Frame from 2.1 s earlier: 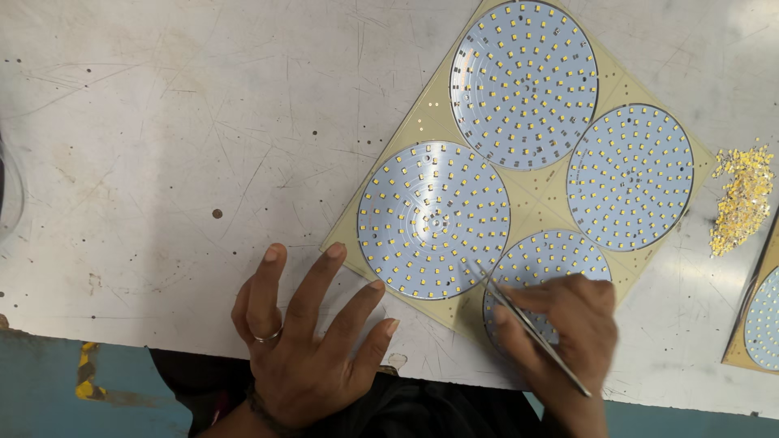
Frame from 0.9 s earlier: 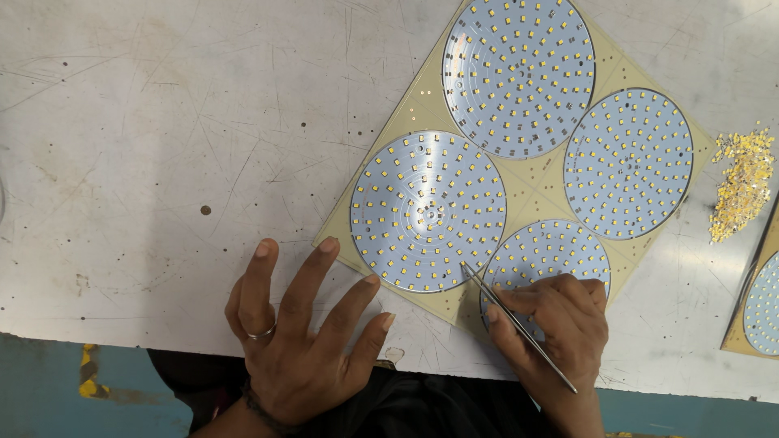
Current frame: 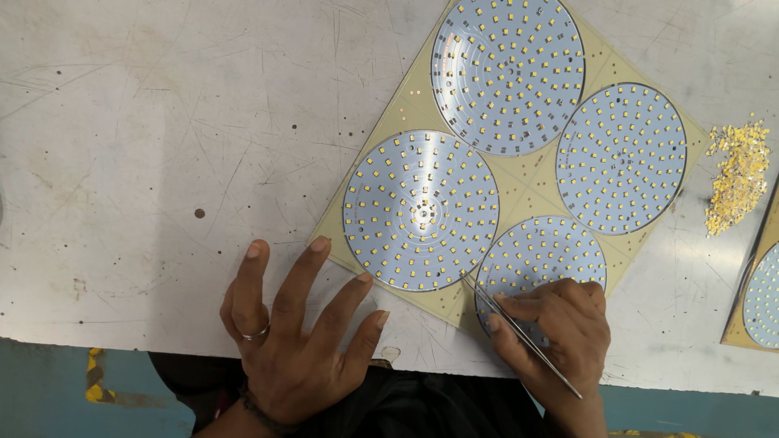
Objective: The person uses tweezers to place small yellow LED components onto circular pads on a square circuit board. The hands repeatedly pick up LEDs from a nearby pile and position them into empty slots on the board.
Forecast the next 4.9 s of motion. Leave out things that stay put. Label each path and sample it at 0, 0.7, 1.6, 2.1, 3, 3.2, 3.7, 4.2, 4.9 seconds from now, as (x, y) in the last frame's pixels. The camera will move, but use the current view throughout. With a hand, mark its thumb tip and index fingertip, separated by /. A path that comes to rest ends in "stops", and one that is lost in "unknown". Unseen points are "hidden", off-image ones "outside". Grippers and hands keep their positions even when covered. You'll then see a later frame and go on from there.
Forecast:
metal tweezers: (523, 336) (522, 333) (531, 321) (559, 316) (537, 294) (538, 296) (536, 298) (550, 294) (551, 293)
right hand: (489, 314)/(508, 307) (487, 310)/(508, 306) (499, 301)/(512, 289) (522, 296)/(539, 281) (502, 290)/(510, 269) (501, 289)/(512, 271) (501, 295)/(514, 277) (513, 287)/(527, 271) (515, 289)/(527, 273)

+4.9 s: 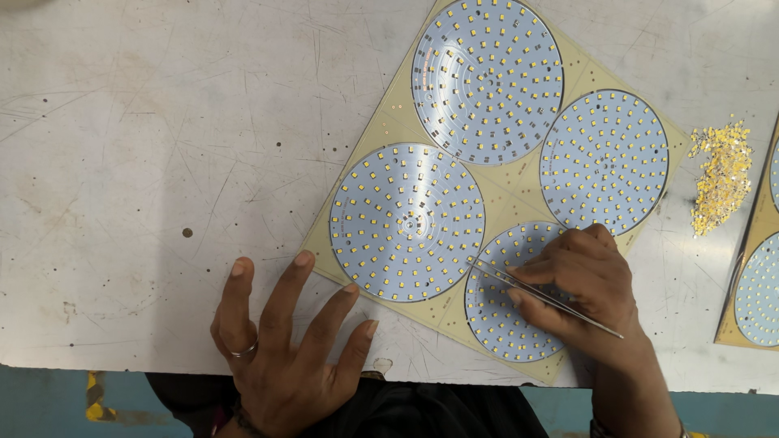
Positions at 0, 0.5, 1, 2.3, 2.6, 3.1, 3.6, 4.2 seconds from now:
metal tweezers: (547, 298) (703, 308) (596, 397) (583, 388) (591, 375) (528, 380) (522, 370) (591, 375)
left hand: (368, 319)/(343, 293) (375, 310)/(359, 277) (378, 296)/(368, 257) (408, 345)/(410, 313) (354, 300)/(330, 260) (351, 279)/(308, 224) (352, 273)/(312, 222) (341, 268)/(303, 222)
right hand: (511, 296)/(522, 280) (671, 281)/(675, 279) (581, 383)/(579, 372) (569, 371)/(564, 352) (578, 350)/(576, 350) (513, 348)/(527, 356) (508, 341)/(520, 344) (582, 346)/(596, 346)

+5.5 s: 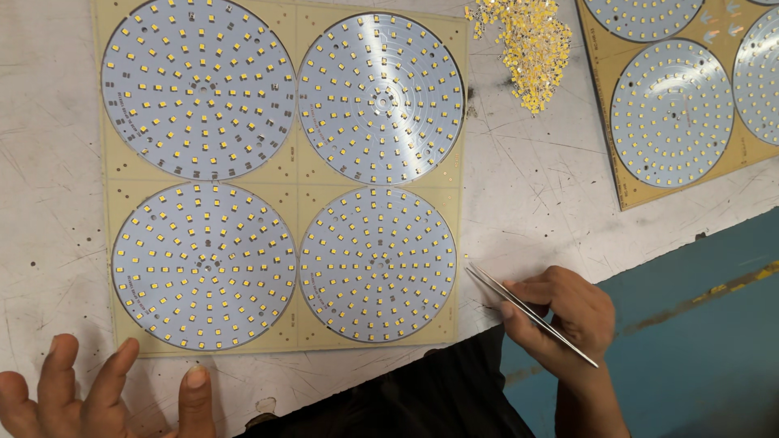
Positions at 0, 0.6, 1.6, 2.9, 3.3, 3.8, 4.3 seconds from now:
metal tweezers: (533, 316) (525, 315) (510, 336) (485, 357) (482, 349) stops
pale yellow square board with four round LED pads: (297, 184) (297, 184) (311, 186) (325, 184) stops
left hand: (197, 363)/(129, 353) (193, 363)/(111, 348) (197, 392)/(110, 368) (203, 383)/(130, 354) (207, 389)/(130, 360) (283, 381)/(265, 342) (186, 395)/(122, 380)
right hand: (499, 295)/(515, 285) (494, 296)/(513, 289) (489, 306)/(497, 306) (461, 328)/(477, 331) (454, 324)/(474, 325) stops

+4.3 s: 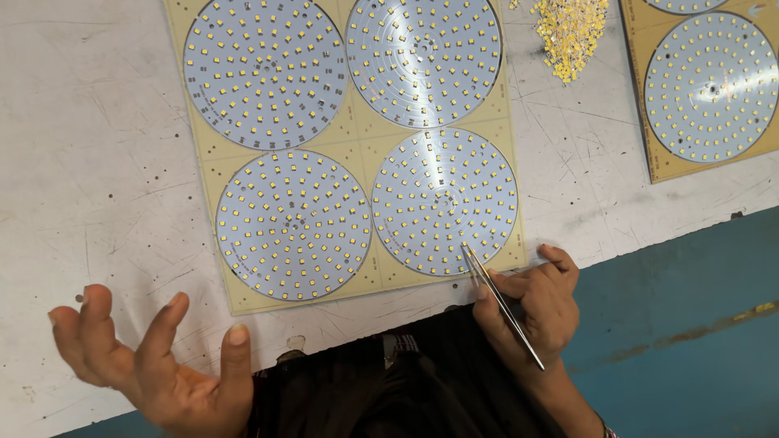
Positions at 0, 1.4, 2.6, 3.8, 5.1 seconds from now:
metal tweezers: (503, 307) (520, 318) (552, 308) (590, 285) (591, 283)
left hand: (235, 321)/(184, 302) (248, 314)/(196, 293) stops
right hand: (480, 283)/(495, 279) (493, 292)/(513, 301) (525, 285)/(543, 293) (568, 264)/(580, 262) (563, 258)/(579, 260)

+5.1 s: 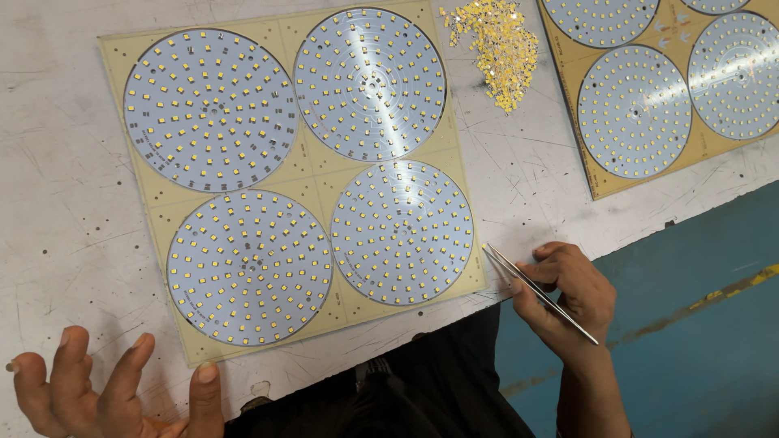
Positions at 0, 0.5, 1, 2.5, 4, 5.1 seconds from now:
metal tweezers: (542, 296) (544, 292) (539, 299) (444, 292) (450, 352) (454, 348)
left hand: (202, 359)/(140, 347) (203, 364)/(136, 346) (207, 362)/(136, 345) (226, 376)/(155, 355) (223, 381)/(143, 357) (232, 389)/(163, 362)
right hand: (514, 275)/(529, 275) (517, 269)/(533, 277) (516, 277)/(530, 280) (423, 267)/(440, 266) (430, 323)/(448, 324) (435, 322)/(451, 320)

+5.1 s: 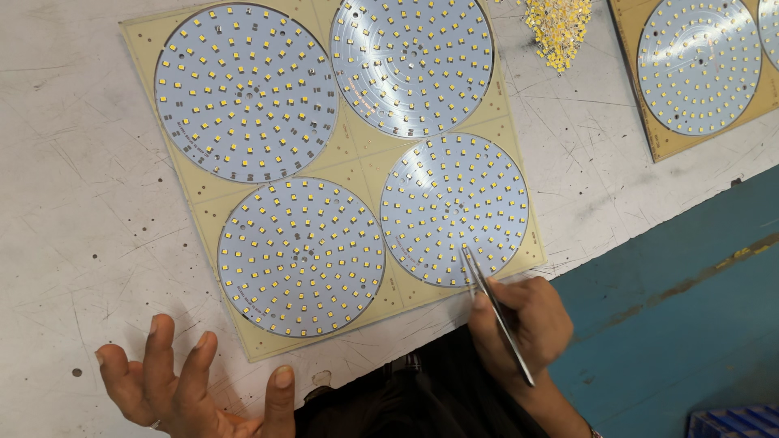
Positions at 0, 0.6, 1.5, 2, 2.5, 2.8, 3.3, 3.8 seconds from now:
metal tweezers: (498, 316) (500, 324) (518, 329) (516, 328) (520, 329) (547, 326) (542, 323) (540, 321)
right hand: (477, 291)/(493, 289) (480, 298)/(497, 299) (498, 304)/(515, 305) (498, 301)/(514, 307) (498, 302)/(516, 307) (520, 304)/(538, 300) (515, 299)/(531, 300) (515, 299)/(531, 300)

